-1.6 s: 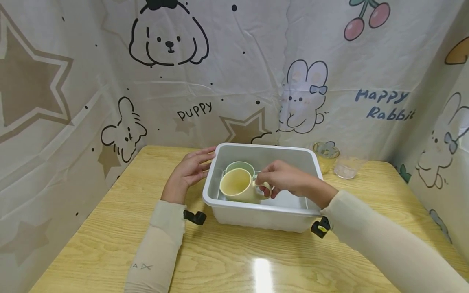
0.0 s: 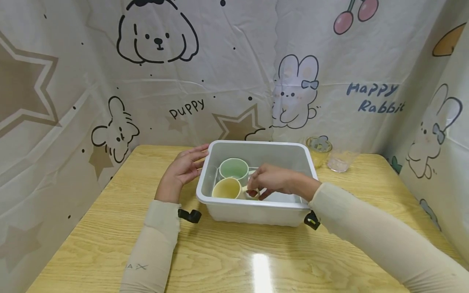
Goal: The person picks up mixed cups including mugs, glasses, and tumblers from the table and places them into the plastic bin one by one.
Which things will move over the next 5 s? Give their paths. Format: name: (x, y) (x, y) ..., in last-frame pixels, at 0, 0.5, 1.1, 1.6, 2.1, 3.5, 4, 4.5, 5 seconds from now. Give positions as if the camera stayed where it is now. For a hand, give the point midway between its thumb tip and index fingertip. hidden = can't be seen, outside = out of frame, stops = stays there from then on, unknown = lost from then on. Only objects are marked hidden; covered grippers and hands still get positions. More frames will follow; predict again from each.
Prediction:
right hand: (248, 190) (249, 190) (250, 189) (253, 189) (252, 180) (298, 145) (321, 141) (334, 145) (336, 147)

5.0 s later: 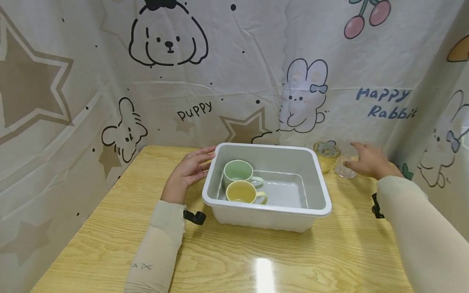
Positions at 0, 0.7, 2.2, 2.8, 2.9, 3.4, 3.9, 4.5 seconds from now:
clear glass tumbler: (348, 164) (351, 165) (363, 167) (363, 156) (360, 154) (342, 146) (317, 146) (298, 157)
right hand: (345, 152) (344, 155) (354, 161) (352, 151) (349, 148) (333, 139) (309, 139) (290, 151)

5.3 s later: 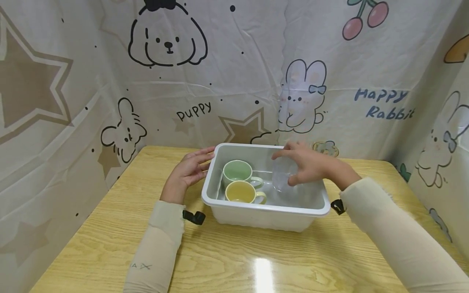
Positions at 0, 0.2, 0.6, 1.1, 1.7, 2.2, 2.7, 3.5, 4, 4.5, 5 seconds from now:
clear glass tumbler: (284, 174) (283, 179) (281, 184) stops
right hand: (279, 170) (279, 174) (278, 180) (278, 180) (276, 180) (274, 170) (285, 155) (312, 138) (314, 147) stops

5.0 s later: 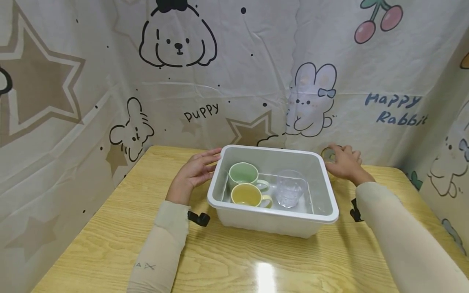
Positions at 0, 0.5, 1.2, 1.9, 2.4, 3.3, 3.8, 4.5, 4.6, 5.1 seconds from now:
yellow-tinted glass: (330, 161) (332, 163) (339, 163) (352, 162) (358, 154) (353, 149) (341, 153) (318, 170) (315, 173) (304, 190)
right hand: (320, 154) (322, 157) (331, 157) (341, 155) (346, 148) (339, 143) (327, 147) (305, 165) (303, 167) (292, 182)

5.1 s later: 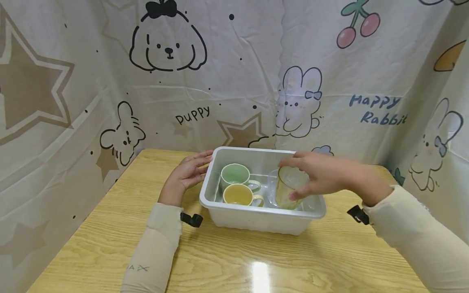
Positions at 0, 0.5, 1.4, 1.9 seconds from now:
yellow-tinted glass: (291, 187) (283, 195) (280, 200) (281, 202)
right hand: (281, 181) (273, 193) (273, 199) (274, 201)

